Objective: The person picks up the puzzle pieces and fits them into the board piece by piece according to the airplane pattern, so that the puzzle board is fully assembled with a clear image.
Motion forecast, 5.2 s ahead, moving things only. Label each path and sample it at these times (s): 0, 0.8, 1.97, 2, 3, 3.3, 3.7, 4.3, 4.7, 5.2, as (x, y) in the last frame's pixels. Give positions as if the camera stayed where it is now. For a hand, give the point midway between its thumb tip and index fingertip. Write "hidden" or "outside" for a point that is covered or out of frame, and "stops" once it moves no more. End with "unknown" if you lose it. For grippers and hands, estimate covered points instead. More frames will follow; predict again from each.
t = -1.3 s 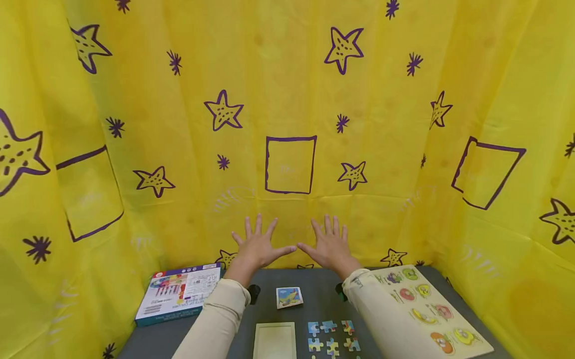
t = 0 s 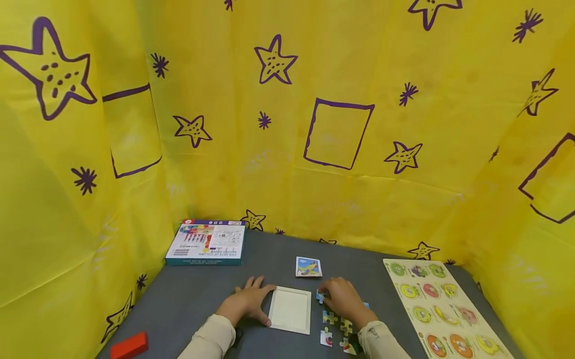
blue sky corner puzzle piece with cloud: (320, 296) (279, 296) stops
blue sky edge puzzle piece: (345, 305) (345, 305) (341, 303) (340, 302) (289, 296) stops
right hand: (317, 300) (279, 300) (341, 305) (340, 306) (287, 301) (287, 300) (288, 300) (308, 293) (357, 305) (357, 308)

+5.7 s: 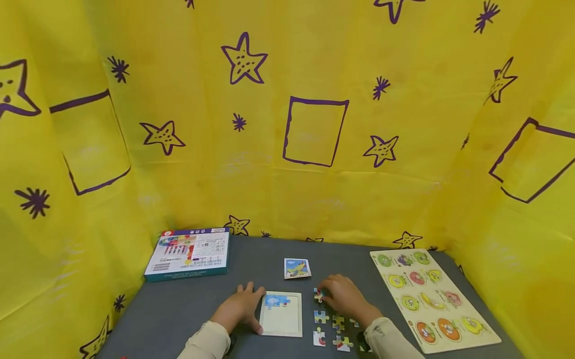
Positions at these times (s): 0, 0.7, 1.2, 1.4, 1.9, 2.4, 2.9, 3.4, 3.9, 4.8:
corner puzzle piece with red airplane tail: (319, 295) (293, 302) stops
blue and yellow puzzle piece with airplane nose: (321, 316) (321, 316) (321, 316) (321, 316) (321, 316) (319, 315) (298, 309) (273, 311) stops
right hand: (317, 299) (290, 306) (289, 307) (294, 305) (320, 314) (316, 318) (298, 312) (271, 315) (268, 315) (298, 307)

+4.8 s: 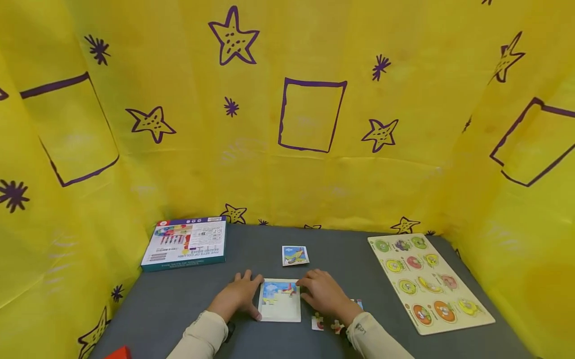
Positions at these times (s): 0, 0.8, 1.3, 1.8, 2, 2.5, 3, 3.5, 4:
puzzle piece with yellow airplane fuselage: hidden (335, 307) (313, 299) (281, 301) stops
right hand: (296, 294) (330, 310) (309, 302) (278, 304) (277, 305) (277, 304) (308, 296) (354, 310) (349, 307)

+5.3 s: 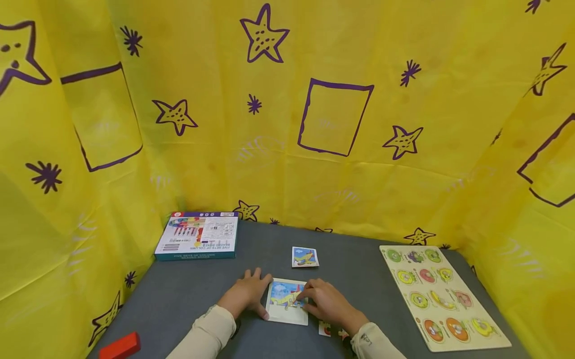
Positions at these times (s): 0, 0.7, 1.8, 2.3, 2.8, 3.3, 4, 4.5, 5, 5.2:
white corner puzzle piece with red propeller: (324, 328) (324, 328) (300, 312) (275, 309) stops
red, yellow and white edge puzzle piece: (344, 334) (344, 334) hidden hidden hidden hidden (339, 327) (293, 309) (282, 312) (282, 312)
right hand: (296, 308) (309, 314) (295, 317) (271, 314) (272, 313) (323, 323) (334, 331) (291, 315) (281, 318) (280, 318)

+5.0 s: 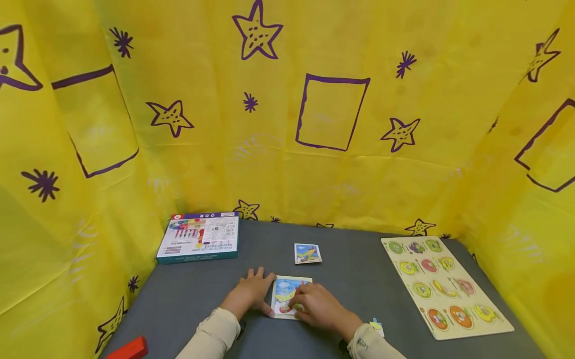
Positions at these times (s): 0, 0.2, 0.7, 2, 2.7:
corner puzzle piece with yellow wing tip: (376, 327) (376, 327) (376, 327) (360, 320) (306, 309)
right hand: (289, 315) (288, 315) (288, 315) (350, 324) (298, 314)

